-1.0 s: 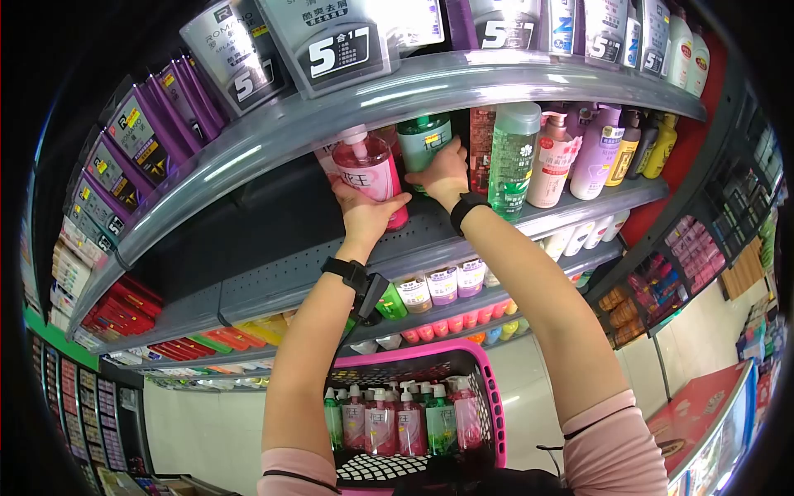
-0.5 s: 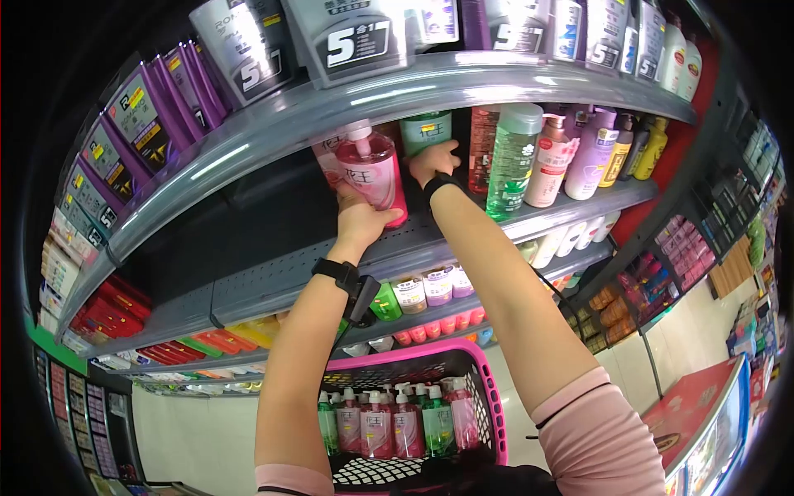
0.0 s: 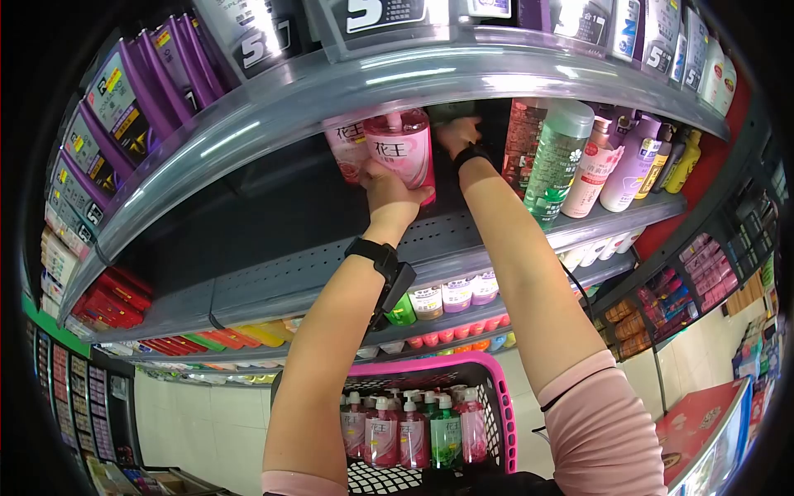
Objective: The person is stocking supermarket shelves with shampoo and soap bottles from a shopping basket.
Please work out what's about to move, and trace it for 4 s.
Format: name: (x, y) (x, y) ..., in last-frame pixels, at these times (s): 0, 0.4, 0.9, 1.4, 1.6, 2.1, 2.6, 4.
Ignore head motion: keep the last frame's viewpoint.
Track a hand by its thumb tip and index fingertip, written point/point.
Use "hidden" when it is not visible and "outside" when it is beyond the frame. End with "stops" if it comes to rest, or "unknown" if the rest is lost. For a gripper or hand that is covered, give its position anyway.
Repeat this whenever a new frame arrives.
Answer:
pink pump bottle: (401, 154) (408, 141) (401, 137) (402, 128) (401, 129) hidden hidden hidden
green pump bottle: (445, 436) (445, 436) (445, 436) (445, 436) (445, 436) (445, 436) (445, 436) (393, 435)
left hand: (430, 190)/(371, 158) (439, 173)/(389, 153) (427, 159)/(383, 144) (440, 154)/(391, 139) (444, 150)/(381, 134) (398, 351)/(386, 316) (429, 442)/(418, 434) (400, 440)/(400, 426)
right hand: (430, 120)/(476, 118) (436, 119)/(464, 124) (453, 244)/(477, 189) (539, 328)/(557, 276) (544, 335)/(556, 297) (514, 409)/(514, 391) (453, 420)/(459, 413) (452, 430)/(483, 415)

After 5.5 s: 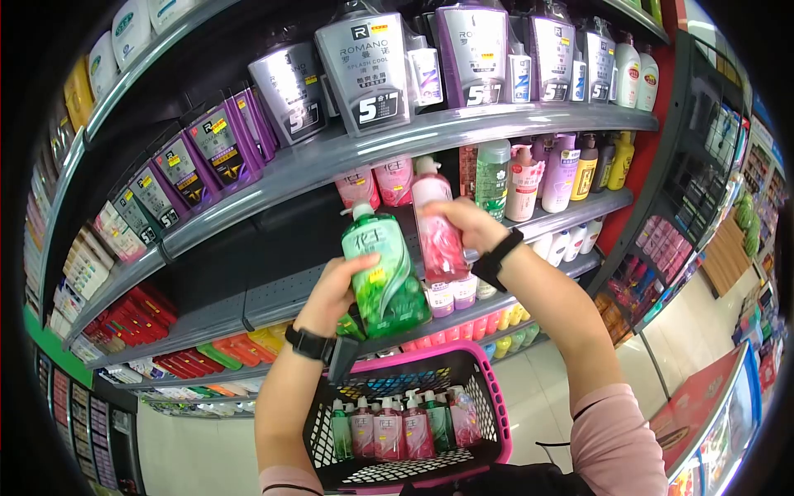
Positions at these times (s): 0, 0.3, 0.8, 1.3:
green pump bottle: (383, 273) (383, 229) (380, 215) (381, 211)
pink pump bottle: (438, 226) (427, 192) (428, 180) (424, 180)
left hand: (375, 259)/(382, 255) (385, 228)/(382, 219) (384, 221)/(371, 200) (388, 224)/(372, 197)
right hand: (420, 211)/(421, 214) (409, 180)/(441, 164) (406, 176)/(448, 155) (413, 190)/(443, 182)

